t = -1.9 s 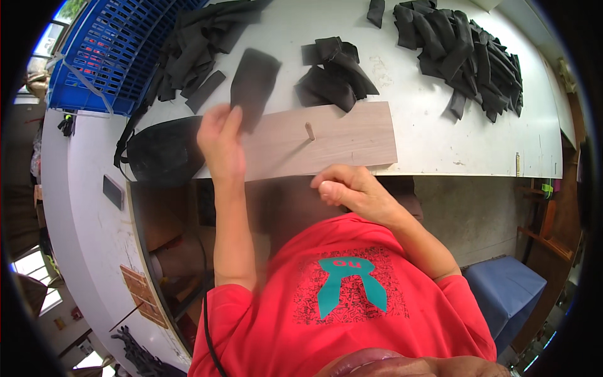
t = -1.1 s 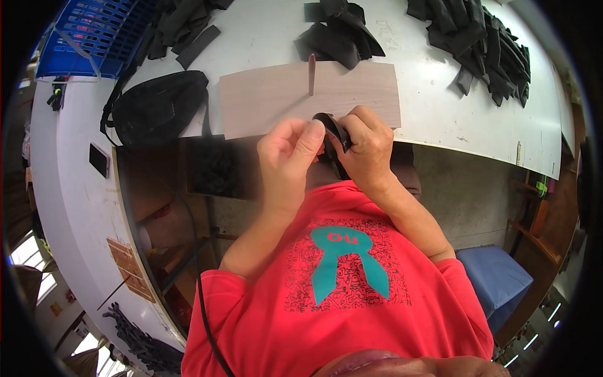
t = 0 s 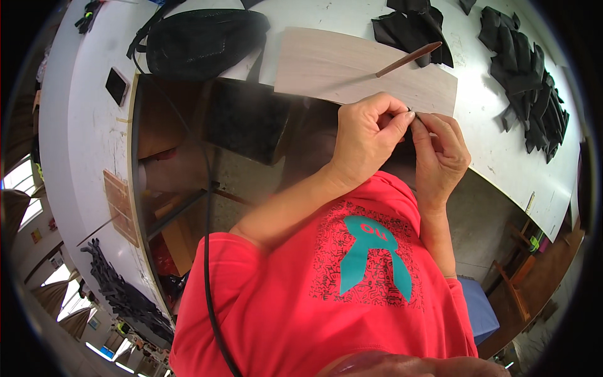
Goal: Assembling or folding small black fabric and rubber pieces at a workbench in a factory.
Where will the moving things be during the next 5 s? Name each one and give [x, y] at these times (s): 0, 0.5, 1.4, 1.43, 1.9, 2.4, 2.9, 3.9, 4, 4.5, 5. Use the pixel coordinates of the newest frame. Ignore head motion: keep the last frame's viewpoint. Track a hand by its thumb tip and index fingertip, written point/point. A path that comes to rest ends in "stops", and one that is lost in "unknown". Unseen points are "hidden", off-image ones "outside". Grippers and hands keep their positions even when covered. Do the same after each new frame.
black fabric sleeve: [410, 115] [408, 118] [408, 113] [409, 111] [399, 61] [391, 36] [419, 66] hidden hidden hidden hidden
black fabric sleeve: hidden hidden hidden hidden hidden hidden hidden [406, 3] [405, 5] [355, 8] [369, 101]
left hand: [413, 122]/[406, 113] [412, 124]/[410, 100] [406, 108]/[408, 82] [405, 101]/[407, 78] [378, 46]/[396, 43] [390, 43]/[395, 34] [433, 84]/[432, 66] outside outside [311, 10]/outside [364, 100]/[371, 88]
right hand: [417, 121]/[420, 116] [417, 118]/[416, 116] [424, 102]/[426, 106] [423, 100]/[427, 103] [410, 52]/[407, 73] [404, 73]/[420, 59] [392, 80]/[395, 77] unknown

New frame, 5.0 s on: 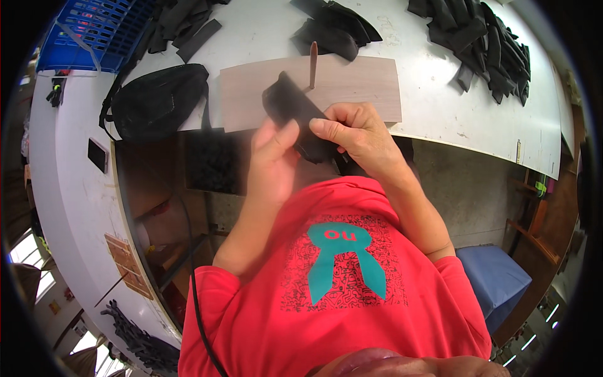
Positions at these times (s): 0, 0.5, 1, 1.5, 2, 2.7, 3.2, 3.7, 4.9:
black fabric sleeve: [300, 117] [318, 106] [342, 102] [327, 100] [345, 91] [338, 143] [328, 110] [318, 119] [307, 64]
left hand: [292, 119]/[300, 104] [288, 99]/[308, 95] [328, 112]/[324, 115] [325, 120]/[323, 120] [338, 127]/[335, 104] [327, 143]/[337, 107] [325, 115]/[328, 104] [285, 93]/[321, 59] [279, 54]/[294, 38]
right hand: [317, 118]/[325, 134] [327, 118]/[337, 117] [339, 120]/[350, 119] [338, 120]/[340, 113] [346, 121]/[347, 122] [345, 115]/[342, 125] [337, 109]/[344, 112] [340, 66]/[344, 81] [314, 40]/[322, 64]

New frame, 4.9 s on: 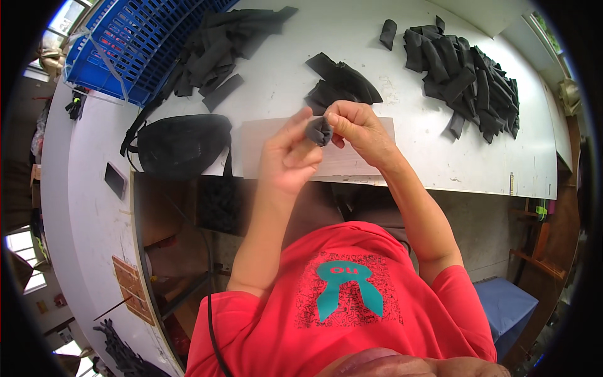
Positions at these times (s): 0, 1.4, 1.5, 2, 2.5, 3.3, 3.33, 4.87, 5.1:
black fabric sleeve: [319, 131] [312, 114] [317, 116] [312, 121] [325, 125] [309, 126] [309, 126] [449, 98] [449, 98]
left hand: [297, 121]/[309, 108] [299, 112]/[302, 99] [307, 115]/[312, 104] [319, 125]/[316, 111] [329, 127]/[328, 119] [289, 114]/[296, 104] [291, 113]/[297, 104] [327, 168]/[317, 142] [330, 169]/[327, 166]
right hand: [326, 112]/[331, 130] [315, 115]/[320, 127] [323, 108]/[324, 118] [312, 137]/[328, 134] [311, 141]/[319, 140] [305, 141]/[324, 140] [305, 141]/[325, 140] [332, 176]/[329, 172] [340, 175]/[352, 180]

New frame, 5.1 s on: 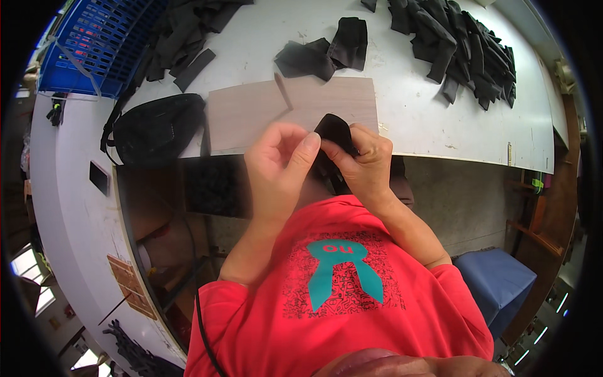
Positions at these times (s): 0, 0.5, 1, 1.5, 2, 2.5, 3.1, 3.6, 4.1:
black fabric sleeve: [334, 135] [326, 146] [321, 134] [320, 113] [313, 123] [305, 142] [283, 96] [280, 88] [272, 83]
left hand: [309, 136]/[305, 134] [311, 137]/[313, 142] [316, 145]/[312, 148] [317, 149]/[310, 131] [299, 144]/[287, 119] [304, 135]/[301, 125] [263, 93]/[275, 77] [266, 86]/[260, 69] [268, 93]/[268, 82]
right hand: [323, 143]/[337, 148] [344, 142]/[343, 137] [322, 151]/[325, 141] [326, 145]/[327, 140] [318, 140]/[321, 152] [317, 128]/[319, 134] [289, 77]/[298, 98] [284, 79]/[291, 96] [281, 100]/[300, 98]

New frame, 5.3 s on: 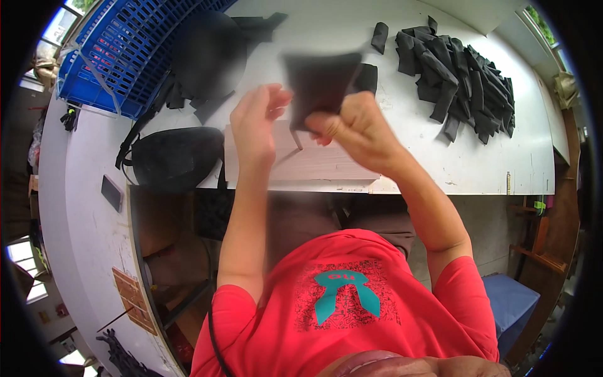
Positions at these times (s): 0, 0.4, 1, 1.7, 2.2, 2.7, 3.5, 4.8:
black fabric sleeve: hidden [319, 104] [279, 167] [316, 198] [319, 212] [314, 220] [291, 176] [307, 201]
left hand: [269, 91]/[280, 87] [305, 87]/[298, 85] [268, 201]/[274, 201] [263, 172]/[295, 175] [285, 194]/[296, 195] [298, 216]/[298, 211] [300, 187]/[299, 184] [291, 203]/[299, 172]
right hand: [327, 101]/[330, 125] [395, 135]/[374, 154] [300, 187]/[297, 184] [335, 195]/[335, 195] [339, 207]/[342, 203] [331, 208]/[335, 204] [313, 191]/[315, 185] [305, 182]/[304, 187]

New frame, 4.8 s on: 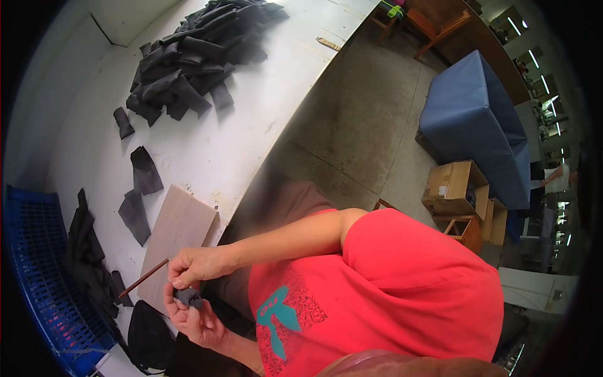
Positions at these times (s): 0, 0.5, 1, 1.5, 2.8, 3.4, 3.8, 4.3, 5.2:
black fabric sleeve: [187, 297] [178, 291] [145, 318] [117, 305] hidden [140, 286] [150, 270] [132, 248] [134, 241]
left hand: [187, 305]/[170, 285] [172, 293]/[164, 282] [128, 320]/[120, 304] [107, 314]/[114, 312] [125, 282]/[130, 281] [131, 289]/[125, 276] [141, 277]/[142, 272] [128, 266]/[132, 264] [143, 252]/[144, 254]
right hand: [175, 288]/[182, 288] [174, 282]/[179, 277] [139, 302]/[147, 294] [117, 292]/[126, 286] [137, 270]/[138, 262] [136, 270]/[150, 272] [141, 259]/[155, 263] [136, 247]/[140, 249] [141, 241]/[151, 240]

